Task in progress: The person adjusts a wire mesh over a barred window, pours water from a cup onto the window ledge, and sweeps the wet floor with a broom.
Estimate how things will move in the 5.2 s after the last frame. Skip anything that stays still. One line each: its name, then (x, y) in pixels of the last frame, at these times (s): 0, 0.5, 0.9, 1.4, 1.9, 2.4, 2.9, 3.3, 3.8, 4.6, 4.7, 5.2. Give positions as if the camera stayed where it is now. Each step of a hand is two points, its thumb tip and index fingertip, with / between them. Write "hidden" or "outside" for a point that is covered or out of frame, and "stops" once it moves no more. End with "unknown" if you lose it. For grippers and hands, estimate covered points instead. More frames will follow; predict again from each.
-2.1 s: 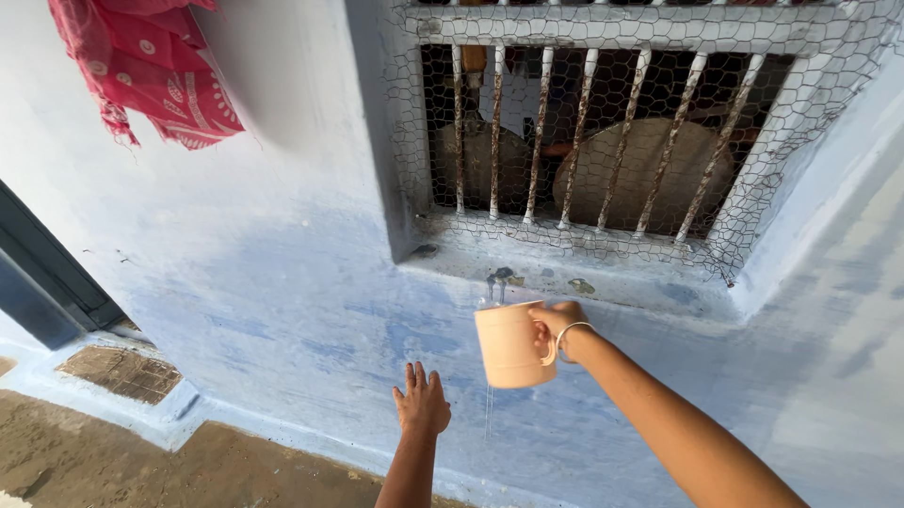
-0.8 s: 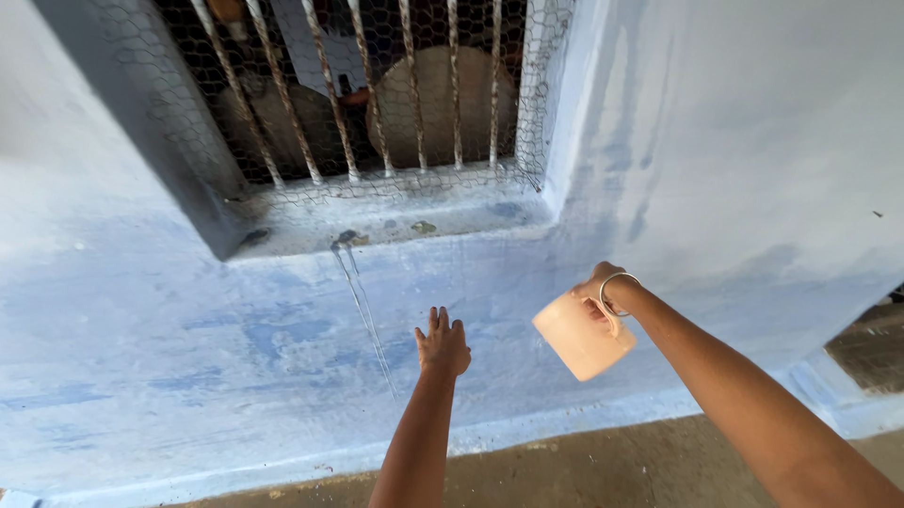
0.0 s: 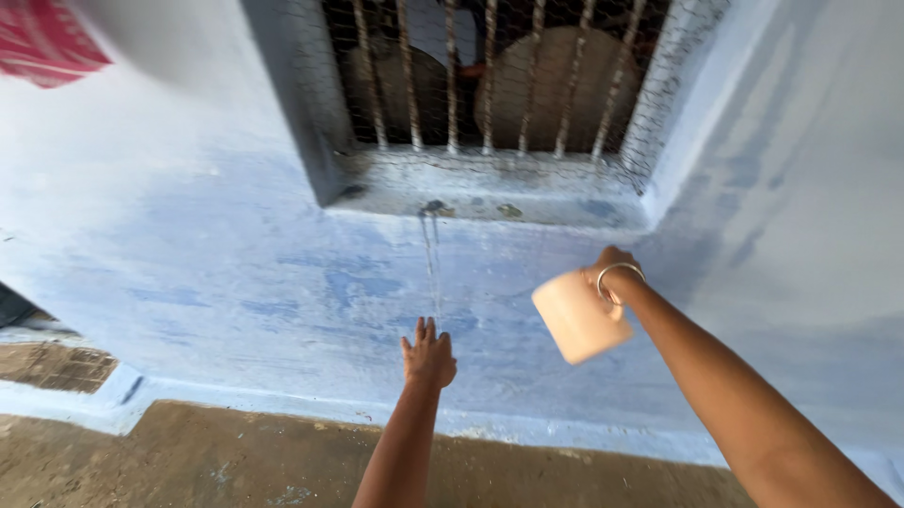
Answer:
peach plastic mug: (581, 316) (538, 322) (451, 345) (423, 327) (408, 440) outside outside outside outside outside stops
left hand: (453, 360)/(443, 338) (400, 360)/(392, 345) (336, 380)/(327, 367) (313, 396)/(305, 383) (309, 445)/(303, 426) outside outside outside outside outside outside outside
right hand: (588, 278)/(599, 281) (541, 288)/(552, 291) (463, 297)/(477, 289) (448, 277)/(466, 274) (440, 358)/(457, 350) (357, 444)/(363, 435) outside outside outside outside outside outside

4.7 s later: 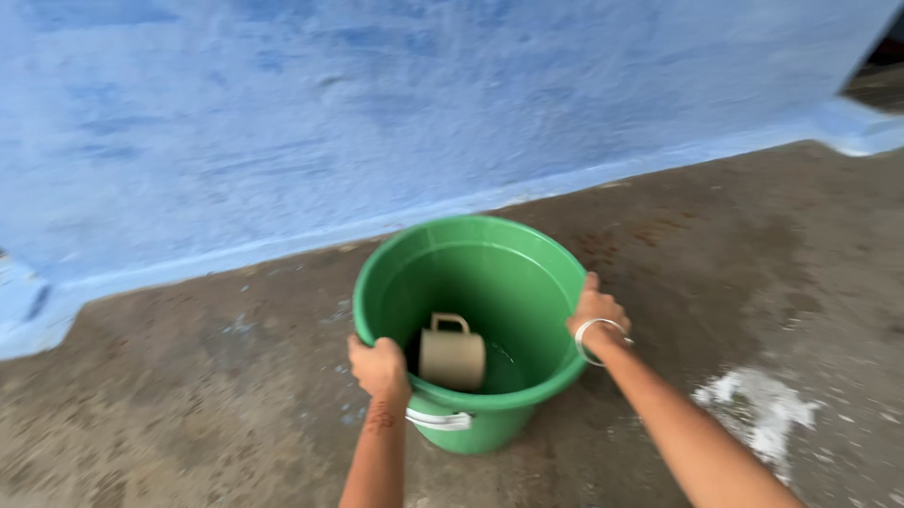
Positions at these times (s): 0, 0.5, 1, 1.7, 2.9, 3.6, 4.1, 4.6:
green plastic bucket: (470, 330) (775, 395) (799, 325) (799, 325) (799, 325) (799, 325) (799, 325) (880, 339)
stick broom with green binding: hidden hidden hidden outside (590, 205) (498, 316) (543, 317) (603, 269)
left hand: (380, 347)/(363, 333) (664, 369)/(635, 353) (540, 326)/(501, 320) outside (503, 227)/(447, 236) (478, 328)/(457, 300) (482, 330)/(474, 296) (808, 320)/(718, 295)
right hand: (574, 318)/(594, 275) outside (511, 260)/(519, 218) outside (582, 323)/(604, 326) (577, 387)/(568, 355) (599, 390)/(604, 349) (617, 363)/(621, 343)

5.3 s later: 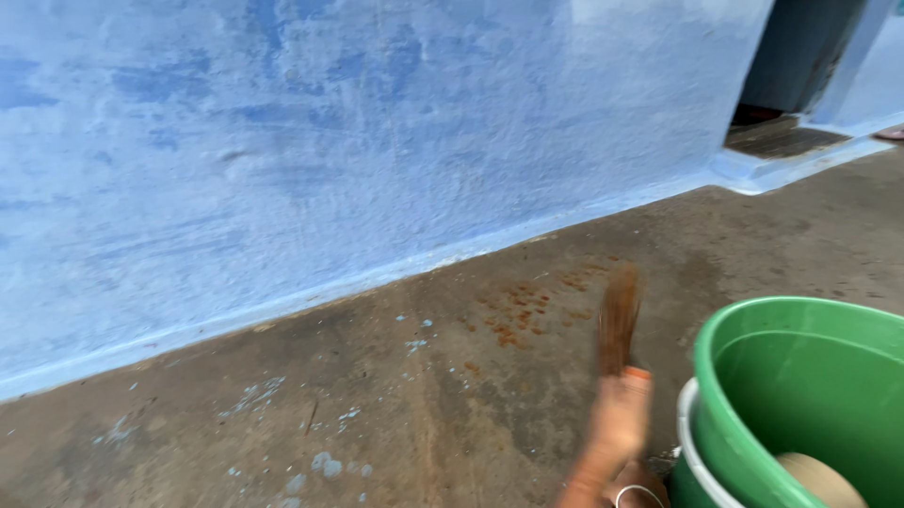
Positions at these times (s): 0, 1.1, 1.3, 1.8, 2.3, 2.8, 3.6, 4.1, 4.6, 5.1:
stick broom with green binding: (617, 339) (552, 359) (529, 364) (401, 407) (600, 377) (517, 347) (342, 430) (270, 497) (292, 393) outside
left hand: (631, 369)/(620, 390) (315, 390)/(297, 367) (329, 391)/(310, 369) (346, 394)/(334, 375) (266, 449)/(263, 409) (316, 484)/(305, 438) (234, 436)/(233, 383) (230, 427)/(228, 379) outside/(76, 459) outside/(81, 452)
right hand: (606, 454)/(626, 488) (529, 390)/(575, 402) (523, 427)/(550, 411) (489, 433)/(478, 399) (565, 393)/(582, 406) (514, 385)/(543, 376) (408, 489)/(402, 455) (392, 471)/(358, 441) (354, 450)/(357, 406) outside

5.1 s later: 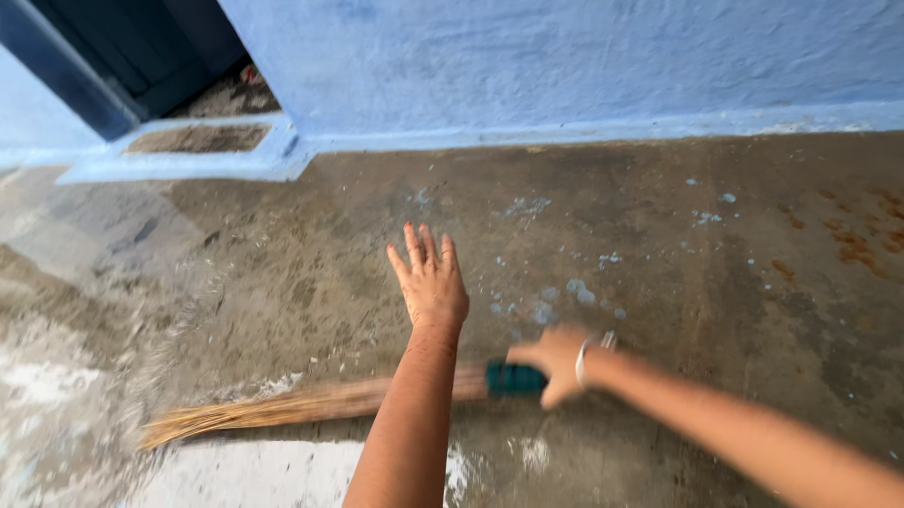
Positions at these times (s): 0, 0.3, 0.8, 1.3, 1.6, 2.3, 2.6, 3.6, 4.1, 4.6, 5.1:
stick broom with green binding: (374, 397) (506, 232) (401, 381) (354, 357) (580, 264) (572, 202) (525, 258) (739, 270) (328, 327) (438, 195) (395, 212)
left hand: (441, 281)/(444, 233) (394, 301)/(395, 251) (365, 324)/(361, 277) (281, 325)/(283, 273) (273, 330)/(268, 283) (313, 340)/(304, 291) (313, 339)/(307, 287) (274, 316)/(271, 261) (208, 318)/(191, 273) (214, 305)/(190, 265) (223, 300)/(209, 254)
right hand: (554, 403)/(514, 364) (592, 303)/(587, 254) (484, 467)/(467, 394) (473, 423)/(450, 363) (616, 364)/(640, 304) (646, 292)/(638, 228) (604, 342)/(590, 275) (697, 344)/(762, 326) (379, 400)/(381, 337) (510, 272)/(504, 215) (477, 264)/(451, 211)

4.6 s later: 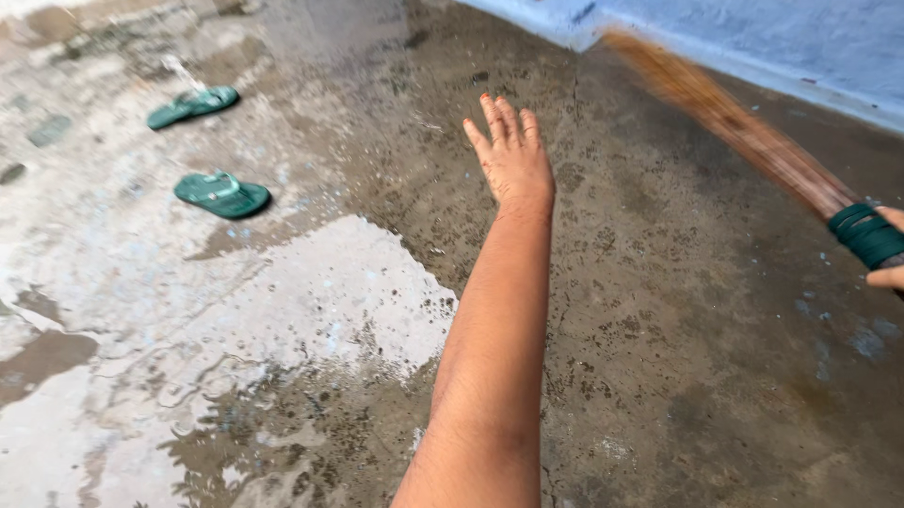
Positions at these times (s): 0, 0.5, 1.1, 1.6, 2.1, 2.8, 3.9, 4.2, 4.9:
stick broom with green binding: (777, 155) (716, 151) (875, 296) (630, 204) (794, 141) (585, 253) (381, 332) (357, 301) (674, 219)
left hand: (531, 166)/(528, 106) (532, 163)/(542, 103) (545, 156)/(556, 96) (518, 174)/(524, 108) (530, 183)/(534, 117) (547, 179)/(566, 118) (489, 245)/(504, 174) (421, 226)/(430, 157) (463, 204)/(479, 153)
right hand: (826, 287)/(859, 220) (805, 262)/(811, 186) (809, 303)/(881, 324) (684, 299)/(689, 231) (808, 234)/(860, 173) (705, 337)/(657, 258) (490, 467)/(472, 376) (537, 403)/(501, 329) (664, 347)/(712, 305)

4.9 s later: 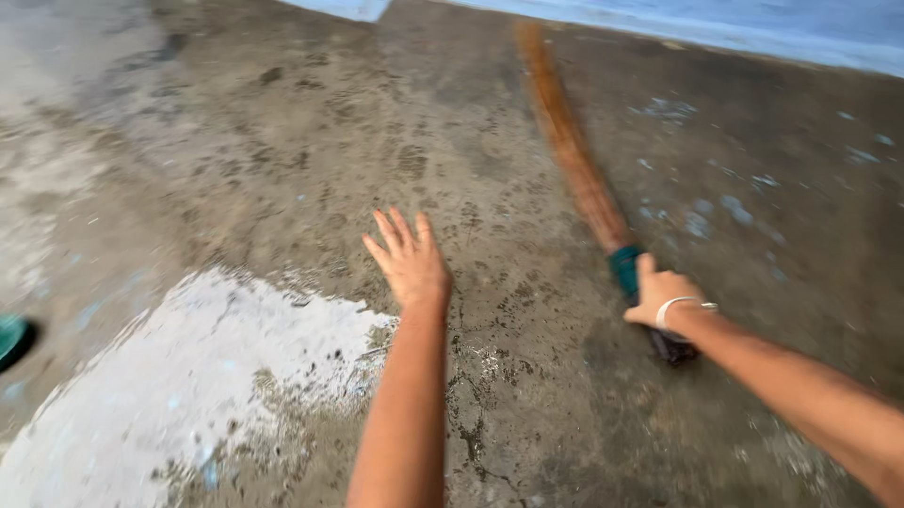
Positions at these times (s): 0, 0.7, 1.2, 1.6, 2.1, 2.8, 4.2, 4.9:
stick broom with green binding: (597, 205) (473, 237) outside (795, 437) (379, 298) (471, 390) outside (362, 258)
left hand: (423, 263)/(419, 211) (504, 286)/(481, 293) (823, 358)/(766, 314) (731, 373)/(690, 332) (502, 303)/(466, 264) (238, 357)/(184, 300) outside (69, 449)/(8, 396)
right hand: (630, 315)/(652, 266) (551, 407)/(582, 358) (898, 507)/outside outside (447, 387)/(466, 331) (469, 503)/(504, 457) outside/(214, 499) (436, 332)/(435, 266)

